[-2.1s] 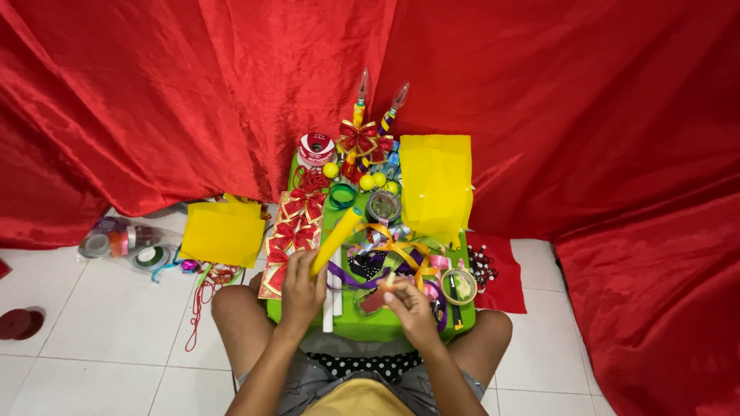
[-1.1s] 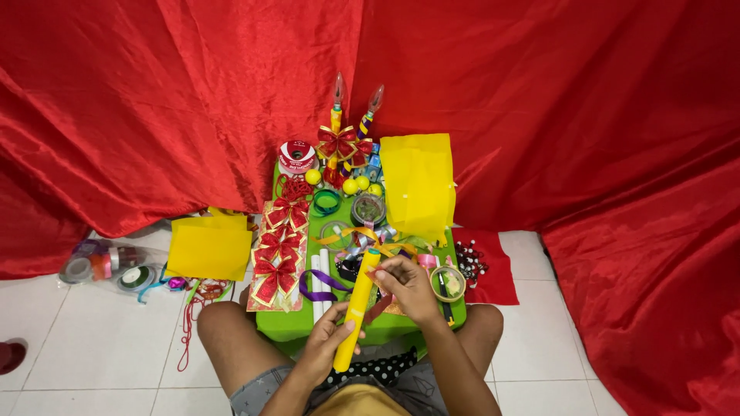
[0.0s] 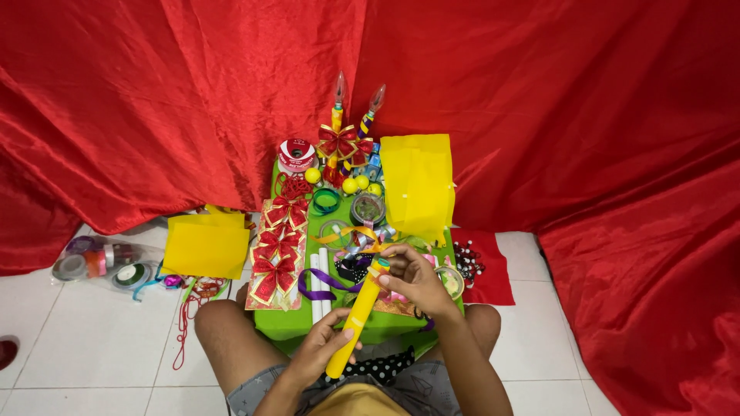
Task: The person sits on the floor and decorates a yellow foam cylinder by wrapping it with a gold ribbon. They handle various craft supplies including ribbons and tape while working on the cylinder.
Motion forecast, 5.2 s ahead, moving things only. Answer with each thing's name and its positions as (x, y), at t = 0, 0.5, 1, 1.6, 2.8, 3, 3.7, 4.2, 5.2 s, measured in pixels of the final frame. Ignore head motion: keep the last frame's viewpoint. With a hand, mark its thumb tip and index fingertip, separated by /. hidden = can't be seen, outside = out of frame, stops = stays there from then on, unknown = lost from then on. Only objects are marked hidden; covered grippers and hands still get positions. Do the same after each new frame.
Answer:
yellow foam cylinder: (358, 317) (356, 308) (351, 304) (350, 303) (347, 308) (342, 309) (349, 325) (351, 321) (350, 312)
reddish-gold sheer ribbon: (382, 289) (380, 301) (380, 300) (382, 304) (367, 295) (364, 286) (364, 290) (363, 285) (360, 284)
left hand: (353, 332)/(359, 316) (371, 310)/(349, 275) (362, 309)/(369, 283) (360, 308)/(367, 278) (357, 301)/(353, 269) (352, 297)/(348, 266) (357, 304)/(350, 271) (350, 297)/(356, 280) (353, 298)/(350, 281)
right hand: (380, 278)/(381, 259) (374, 282)/(377, 263) (373, 282)/(375, 264) (372, 282)/(374, 265) (368, 291)/(370, 268) (367, 295)/(369, 281) (367, 291)/(370, 293) stops

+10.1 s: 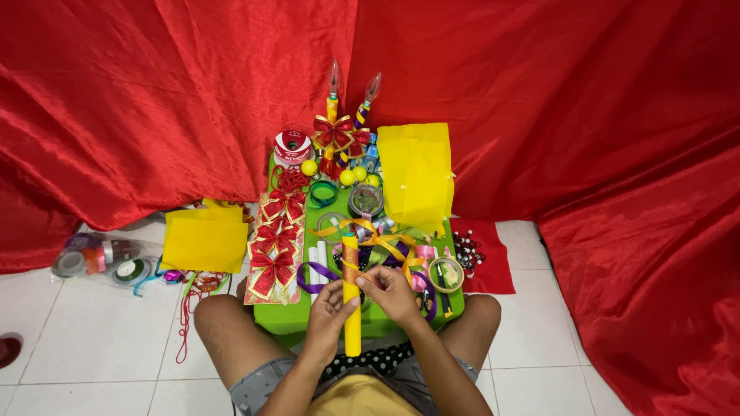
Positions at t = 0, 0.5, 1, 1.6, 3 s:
yellow foam cylinder: (351, 294) (342, 289) (348, 289) (349, 288) (332, 288)
reddish-gold sheer ribbon: (351, 269) (349, 273) (349, 273) (348, 271) (320, 274)
left hand: (357, 300)/(348, 282) (342, 292)/(345, 277) (341, 294)/(345, 280) (342, 292)/(347, 282) (331, 288)/(337, 278)
right hand: (358, 279)/(361, 287) (365, 279)/(370, 290) (361, 283)/(365, 292) (357, 284)/(359, 291) (363, 312)/(354, 309)

